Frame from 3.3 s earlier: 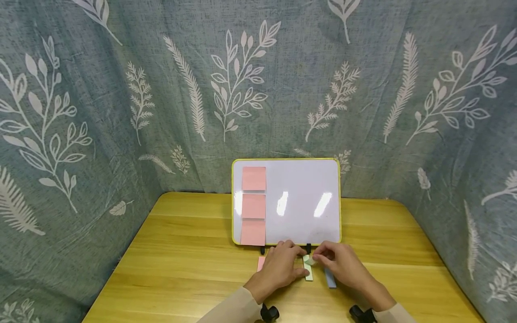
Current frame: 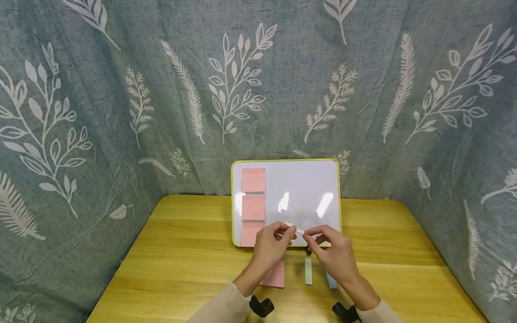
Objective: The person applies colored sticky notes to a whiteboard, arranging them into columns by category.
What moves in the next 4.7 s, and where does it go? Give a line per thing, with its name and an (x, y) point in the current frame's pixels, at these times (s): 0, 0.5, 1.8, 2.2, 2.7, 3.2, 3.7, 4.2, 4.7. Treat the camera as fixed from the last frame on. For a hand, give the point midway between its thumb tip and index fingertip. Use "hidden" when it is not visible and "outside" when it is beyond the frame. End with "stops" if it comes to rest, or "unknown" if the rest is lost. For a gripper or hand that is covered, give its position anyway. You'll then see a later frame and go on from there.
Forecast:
light green sticky note strip: (295, 229) (290, 226) (284, 198) (285, 187) (283, 180) stops
left hand: (300, 227) (294, 223) (280, 189) (276, 176) (281, 165) (284, 167) stops
right hand: (309, 233) (301, 232) (292, 203) (290, 193) (289, 186) stops

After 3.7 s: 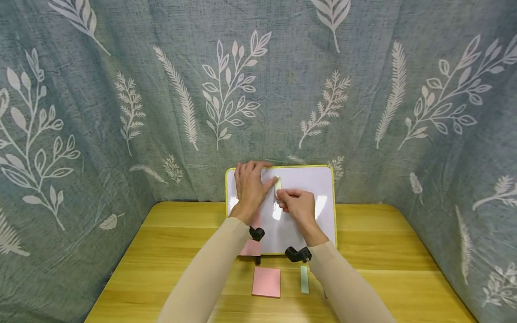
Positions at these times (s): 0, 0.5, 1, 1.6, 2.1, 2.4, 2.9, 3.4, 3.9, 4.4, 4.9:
left hand: (280, 171) (280, 171) (281, 170) (279, 167) (269, 169) (262, 176) (264, 195) (270, 215) (275, 233) (285, 255) (296, 266)
right hand: (283, 190) (283, 190) (283, 190) (283, 196) (286, 205) (288, 212) (289, 222) (291, 236) (300, 256) (305, 270) (304, 275)

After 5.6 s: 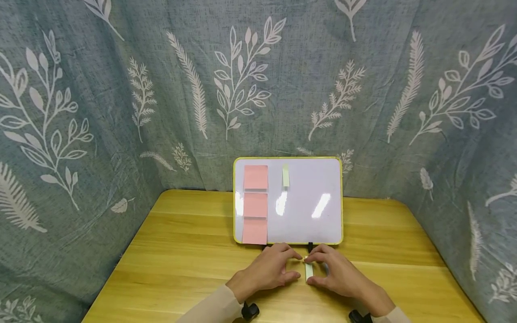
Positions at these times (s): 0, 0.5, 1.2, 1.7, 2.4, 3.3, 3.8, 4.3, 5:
left hand: (305, 263) (309, 263) (312, 261) (311, 260) (312, 262) (313, 259) (313, 262) (316, 262) (311, 264)
right hand: (309, 268) (310, 266) (312, 259) (310, 267) (315, 264) (316, 265) (316, 263) (317, 255) (315, 249)

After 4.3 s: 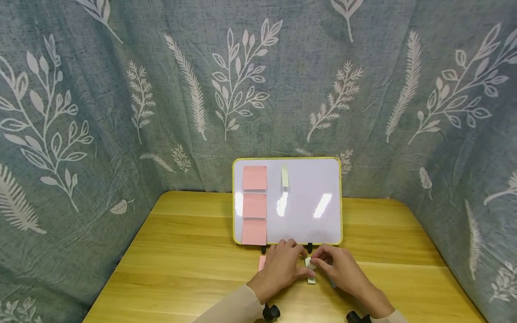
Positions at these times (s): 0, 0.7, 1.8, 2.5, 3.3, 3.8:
light green sticky note strip: (309, 264) (308, 261) (314, 253) (313, 241) (296, 234) (291, 226)
left hand: (315, 263) (310, 265) (311, 265) (310, 258) (301, 229) (299, 225)
right hand: (316, 256) (314, 250) (323, 240) (325, 235) (305, 238) (304, 230)

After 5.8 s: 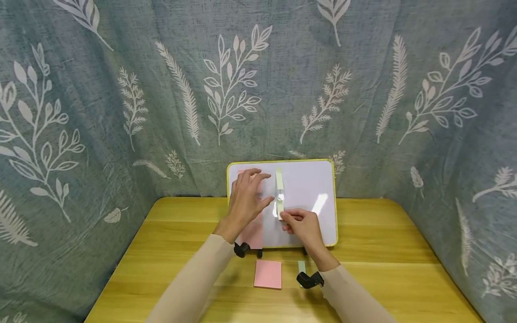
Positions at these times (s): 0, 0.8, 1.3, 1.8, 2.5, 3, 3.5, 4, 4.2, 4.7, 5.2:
left hand: (277, 186) (282, 182) (283, 183) (284, 183) (285, 178) (285, 177) (284, 177) (277, 175) (274, 175) (268, 186) (275, 214)
right hand: (287, 211) (286, 210) (286, 211) (285, 211) (285, 212) (286, 213) (286, 215) (286, 218) (286, 219) (288, 223) (292, 230)

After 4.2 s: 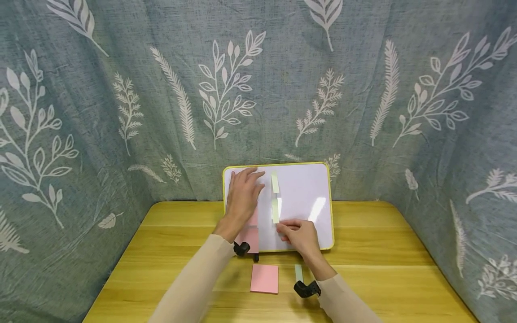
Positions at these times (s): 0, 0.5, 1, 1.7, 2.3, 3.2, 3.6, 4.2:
left hand: (270, 178) (264, 189) (271, 217) (283, 247) (292, 261) (296, 271) stops
right hand: (282, 222) (284, 226) (288, 233) (294, 248) (299, 265) (300, 274) stops

